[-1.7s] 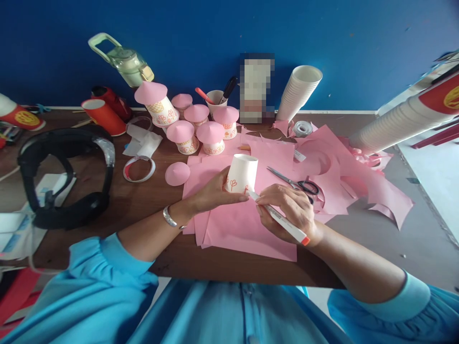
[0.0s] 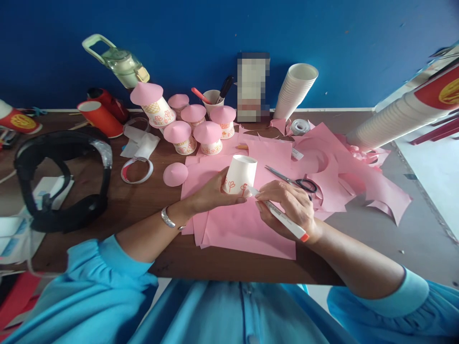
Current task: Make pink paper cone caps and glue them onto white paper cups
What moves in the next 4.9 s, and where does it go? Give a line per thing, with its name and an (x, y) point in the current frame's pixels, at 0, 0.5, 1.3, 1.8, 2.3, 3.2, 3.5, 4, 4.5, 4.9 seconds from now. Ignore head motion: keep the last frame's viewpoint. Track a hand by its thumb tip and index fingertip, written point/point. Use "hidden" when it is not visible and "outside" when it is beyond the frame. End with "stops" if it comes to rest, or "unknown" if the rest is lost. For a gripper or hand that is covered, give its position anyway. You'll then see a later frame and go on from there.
left hand: (250, 200)/(245, 183) (250, 199)/(245, 182) (250, 197)/(245, 184) (251, 197)/(244, 182) (250, 196)/(243, 178) (251, 199)/(250, 173) (251, 199)/(246, 179) stops

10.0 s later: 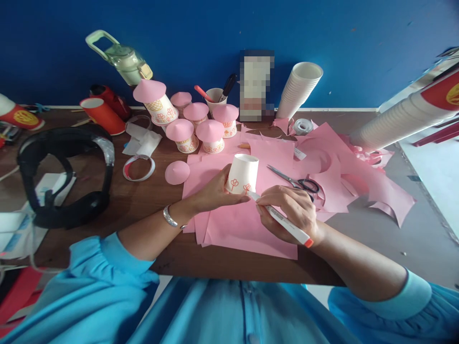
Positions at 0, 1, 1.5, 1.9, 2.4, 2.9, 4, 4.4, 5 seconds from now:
white marker with red end: (281, 219) (286, 211) (290, 204) (283, 213) (284, 218) (282, 218) stops
right hand: (262, 202)/(258, 206) (265, 195)/(264, 195) (268, 192)/(269, 187) (262, 204)/(259, 196) (263, 202)/(258, 203) (261, 204)/(255, 204) stops

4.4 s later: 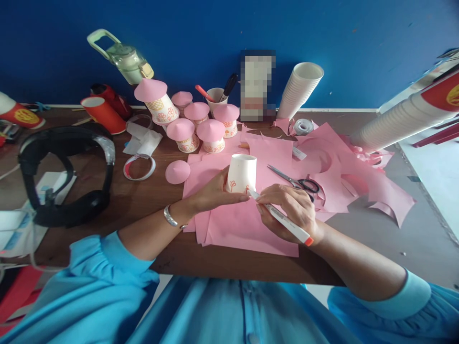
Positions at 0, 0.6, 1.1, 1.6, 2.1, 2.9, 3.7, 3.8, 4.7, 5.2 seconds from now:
white marker with red end: (281, 217) (281, 216) (282, 216) (283, 216) (284, 215) (284, 213) (283, 216) (283, 216) (286, 220) (291, 209)
left hand: (255, 198)/(248, 183) (255, 200)/(248, 182) (255, 200)/(247, 185) (254, 201)/(247, 184) (255, 199)/(248, 186) (254, 198)/(249, 181) (254, 198)/(248, 183) (255, 198)/(250, 185) (254, 199)/(248, 182) (253, 189)/(255, 177)
right hand: (262, 201)/(257, 205) (260, 200)/(256, 203) (262, 200)/(257, 202) (263, 200)/(256, 201) (265, 196)/(260, 201) (266, 196)/(260, 199) (263, 199)/(259, 202) (263, 198)/(260, 202) (265, 201)/(260, 205) (269, 196)/(266, 191)

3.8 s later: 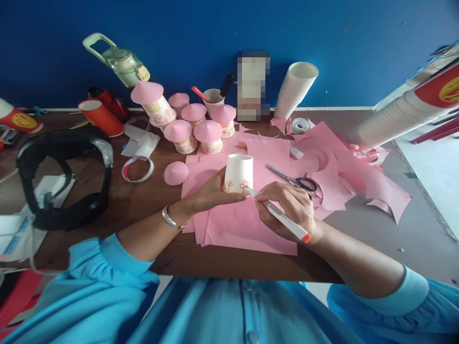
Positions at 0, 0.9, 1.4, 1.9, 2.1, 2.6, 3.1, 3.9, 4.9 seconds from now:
white marker with red end: (280, 215) (282, 219) (287, 208) (281, 212) (283, 212) (277, 218) stops
left hand: (252, 198)/(247, 185) (251, 199)/(246, 182) (250, 189)/(253, 177) (251, 197)/(248, 177) (251, 198)/(248, 181) (251, 199)/(247, 182) stops
right hand: (261, 197)/(257, 201) (262, 201)/(256, 205) (265, 195)/(263, 190) (260, 201)/(255, 195) (262, 199)/(256, 199) (257, 203)/(254, 206) stops

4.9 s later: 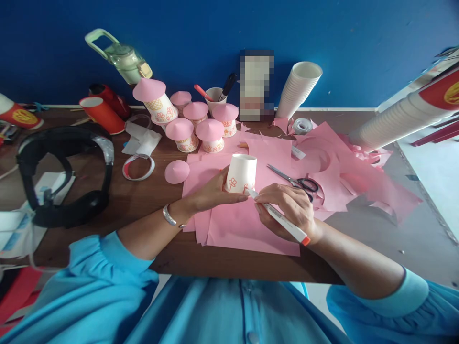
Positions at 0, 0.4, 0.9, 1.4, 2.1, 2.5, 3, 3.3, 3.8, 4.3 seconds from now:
white marker with red end: (279, 217) (281, 214) (282, 220) (280, 218) (278, 219) (279, 219) (285, 218) (288, 209) stops
left hand: (252, 199)/(247, 185) (254, 198)/(250, 184) (254, 200)/(247, 184) (254, 200)/(248, 184) (255, 202)/(249, 183) (254, 201)/(248, 183) (253, 199)/(249, 181) (245, 192)/(251, 176) (252, 195)/(254, 183) (250, 195)/(249, 180)
right hand: (260, 200)/(255, 203) (263, 198)/(258, 201) (262, 204)/(255, 207) (260, 201)/(255, 205) (258, 201)/(254, 206) (259, 203)/(255, 207) (264, 202)/(259, 206) (267, 198)/(262, 192) stops

